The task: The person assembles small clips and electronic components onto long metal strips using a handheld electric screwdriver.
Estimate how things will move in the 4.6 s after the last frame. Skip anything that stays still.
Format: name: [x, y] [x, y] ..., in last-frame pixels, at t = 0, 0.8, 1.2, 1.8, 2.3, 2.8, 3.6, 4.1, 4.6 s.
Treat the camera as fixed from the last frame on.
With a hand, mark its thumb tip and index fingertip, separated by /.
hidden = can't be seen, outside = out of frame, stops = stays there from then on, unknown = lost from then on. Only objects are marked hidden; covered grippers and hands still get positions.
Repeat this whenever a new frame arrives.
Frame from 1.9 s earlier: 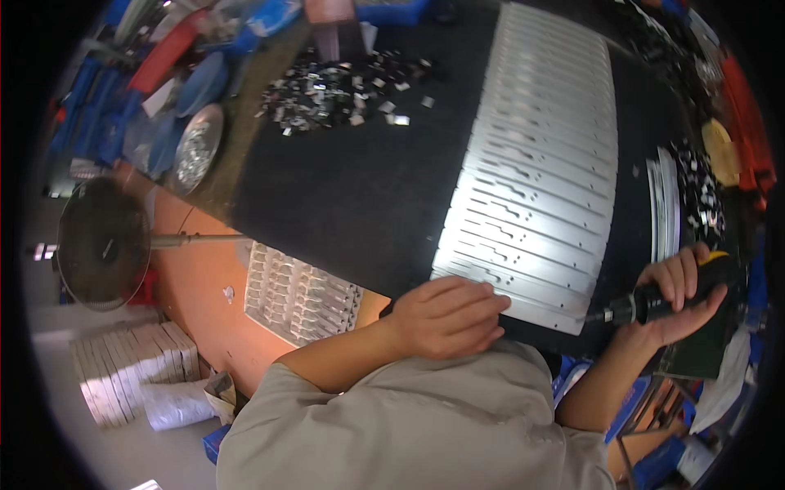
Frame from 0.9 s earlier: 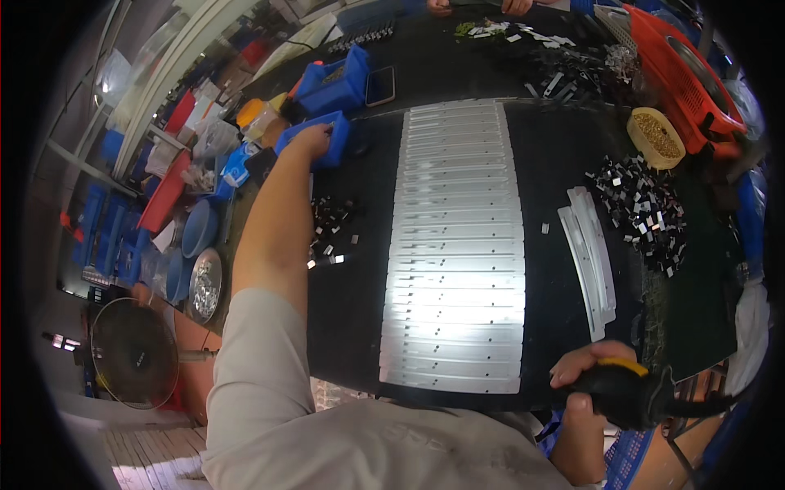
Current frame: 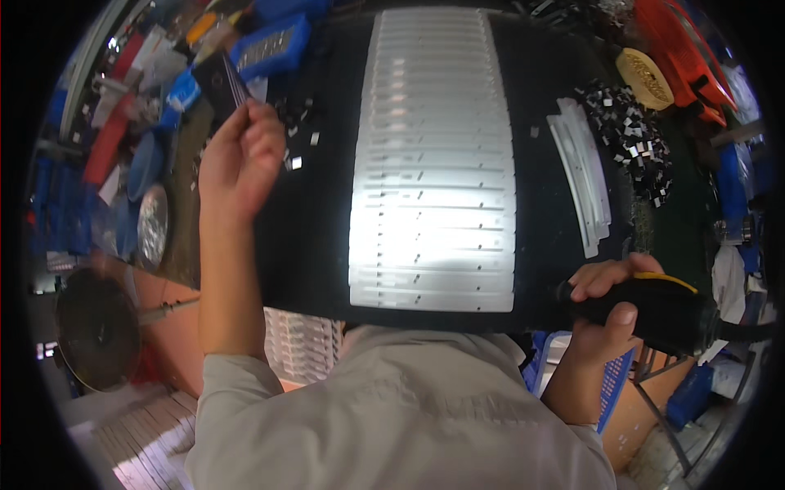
black and yellow electric screwdriver: [646, 311] [528, 365] [508, 392] [520, 423] [490, 433] [495, 422] [388, 344] [389, 348] [389, 327]
handful of small screws: hidden hidden hidden hidden hidden hidden [342, 316] [352, 302] [348, 315]
left hand: [245, 105]/[249, 102] [374, 321]/[388, 325] [384, 324]/[403, 314] [394, 328]/[404, 336] [395, 334]/[407, 340] [400, 344]/[420, 345] [332, 301]/[348, 282] [355, 298]/[372, 290] [363, 308]/[373, 297]
right hand: [631, 314]/[635, 243] [607, 415]/[563, 284] [577, 460]/[557, 346] outside/[580, 419] outside/[536, 441] outside/[538, 407] [341, 374]/[371, 246] [347, 377]/[368, 271] [354, 363]/[361, 247]

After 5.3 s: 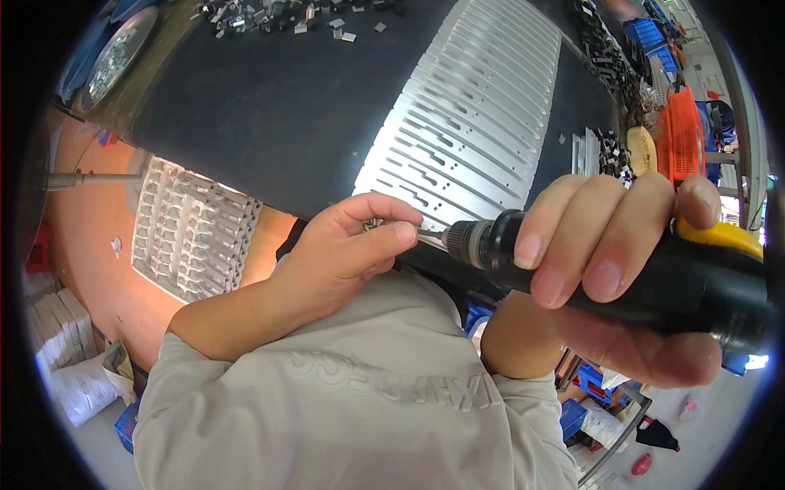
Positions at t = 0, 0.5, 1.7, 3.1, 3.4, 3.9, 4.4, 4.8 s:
black and yellow electric screwdriver: [632, 272] [635, 242] [580, 140] [628, 234] [637, 241] [612, 252] [620, 270] [609, 294]
left hand: [407, 224]/[418, 219] [388, 205]/[425, 205] [387, 194]/[408, 197] [409, 216]/[427, 209] [401, 242]/[421, 230] [392, 241]/[433, 232] [404, 240]/[420, 241] [391, 231]/[413, 235]
right hand: [690, 391]/[713, 149] [694, 377]/[716, 170] [500, 179]/[487, 98] [721, 335]/[692, 114] [713, 347]/[715, 145] [696, 363]/[685, 160] [700, 363]/[691, 191] [667, 407]/[693, 229]

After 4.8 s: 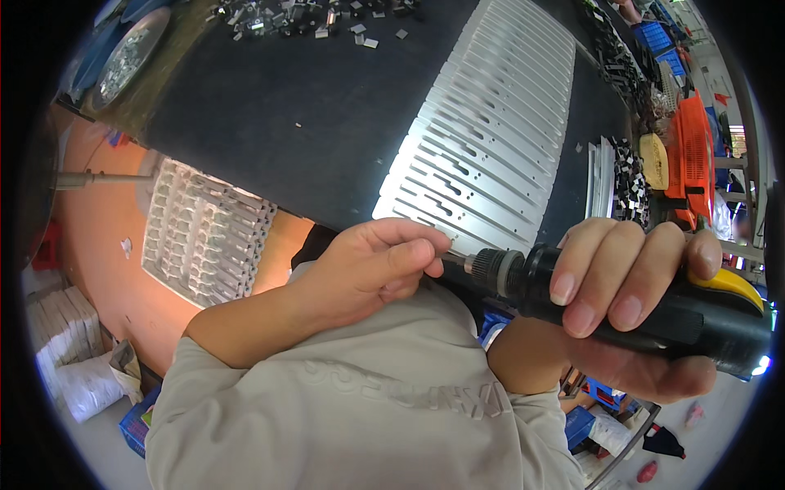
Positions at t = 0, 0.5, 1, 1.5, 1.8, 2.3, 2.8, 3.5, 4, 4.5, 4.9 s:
black and yellow electric screwdriver: [638, 306] [662, 281] [631, 171] [622, 158] [617, 145] [599, 128] [596, 125] [596, 115] [661, 189] [673, 222] [664, 189]
single small screw: [298, 125] [298, 125] [304, 121] [310, 118] [313, 117] hidden hidden hidden hidden hidden hidden
left hand: [423, 242]/[443, 246] [363, 169]/[377, 172] [302, 126]/[296, 117] [301, 127]/[298, 118] [299, 129]/[299, 117] [300, 135]/[309, 122] [326, 131]/[325, 125] [414, 157]/[411, 153] [448, 196]/[454, 195] [454, 192]/[467, 207] [479, 173]/[487, 189]
right hand: [684, 408]/[711, 249] [723, 376]/[723, 201] [631, 176]/[585, 102] [553, 157]/[557, 103] [548, 151]/[548, 115] [650, 227]/[535, 65] [675, 176]/[522, 90] [670, 162]/[522, 85] [727, 283]/[680, 97] [729, 321]/[738, 179] [729, 293]/[713, 132]

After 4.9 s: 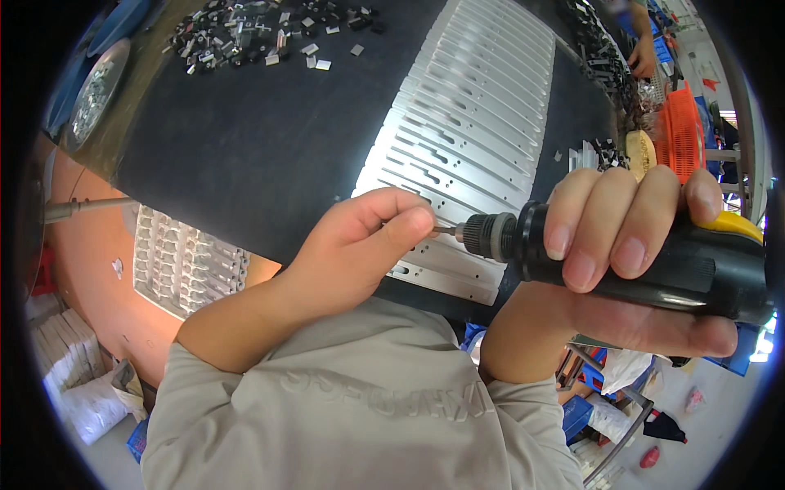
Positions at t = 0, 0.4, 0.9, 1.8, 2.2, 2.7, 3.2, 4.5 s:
black and yellow electric screwdriver: [638, 257] [649, 230] [588, 184] [577, 173] [594, 154] [602, 133] [594, 146] [678, 186]
left hand: [428, 216]/[441, 228] [405, 51]/[425, 66] [434, 77]/[451, 83] [460, 104]/[457, 118] [465, 157]/[465, 162] [458, 154]/[460, 162] [445, 154]/[448, 159] [464, 133]/[467, 166]
right hand: [698, 376]/[716, 196] [708, 373]/[725, 176] [647, 311]/[565, 113] [651, 275]/[536, 79] [665, 222]/[528, 94] [651, 197]/[529, 68] [672, 224]/[496, 87] unknown

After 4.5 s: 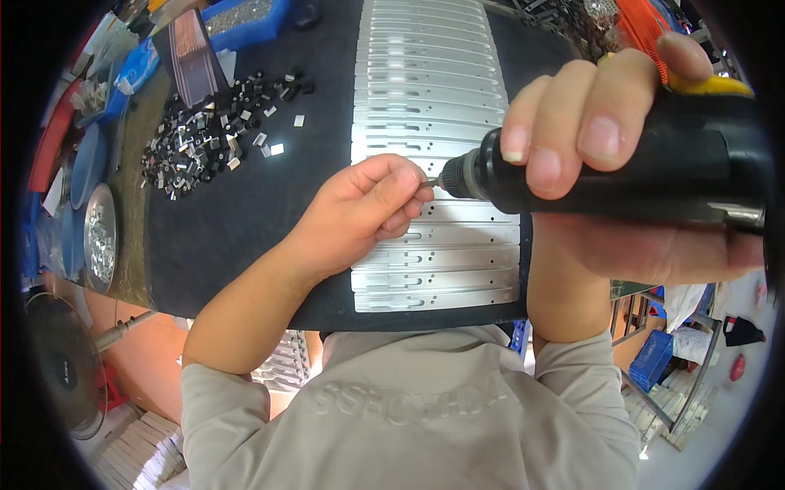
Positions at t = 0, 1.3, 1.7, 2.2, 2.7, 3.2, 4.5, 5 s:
black and yellow electric screwdriver: [626, 159] [534, 121] [524, 116] [479, 101] [429, 79] [437, 78] [526, 82] [506, 82]
handful of small screws: hidden [367, 171] hidden hidden hidden hidden [354, 162] [358, 166]
left hand: [409, 172]/[428, 197] [370, 141]/[389, 135] [387, 149]/[401, 154] [397, 162]/[400, 161] [392, 174]/[393, 175] [390, 169]/[389, 165] [351, 136]/[371, 126] [360, 127]/[375, 133]

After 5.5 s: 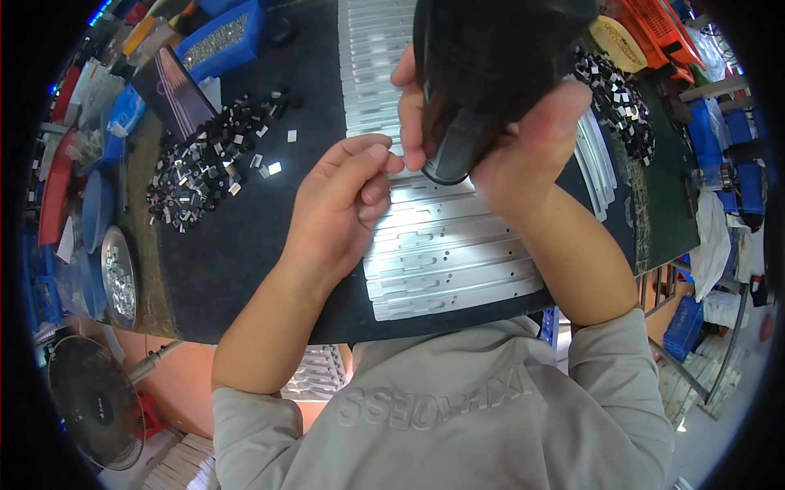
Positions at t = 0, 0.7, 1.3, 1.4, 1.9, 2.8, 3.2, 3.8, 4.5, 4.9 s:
black and yellow electric screwdriver: [485, 67] [526, 41] [589, 41] [546, 33] [451, 42] [437, 50] [588, 49] [556, 11] [453, 23] [427, 35]
handful of small screws: hidden hidden [381, 177] [351, 163] [352, 173] hidden hidden [372, 177] [353, 175] [356, 178]
left hand: [373, 147]/[386, 143] [378, 149]/[394, 148] [370, 138]/[411, 147] [341, 139]/[371, 123] [346, 141]/[365, 135] [377, 147]/[386, 142] [381, 149]/[391, 149] [365, 140]/[407, 146] [347, 139]/[367, 139] [350, 137]/[369, 143]
right hand: [501, 73]/[416, 87] outside/[423, 41] unknown

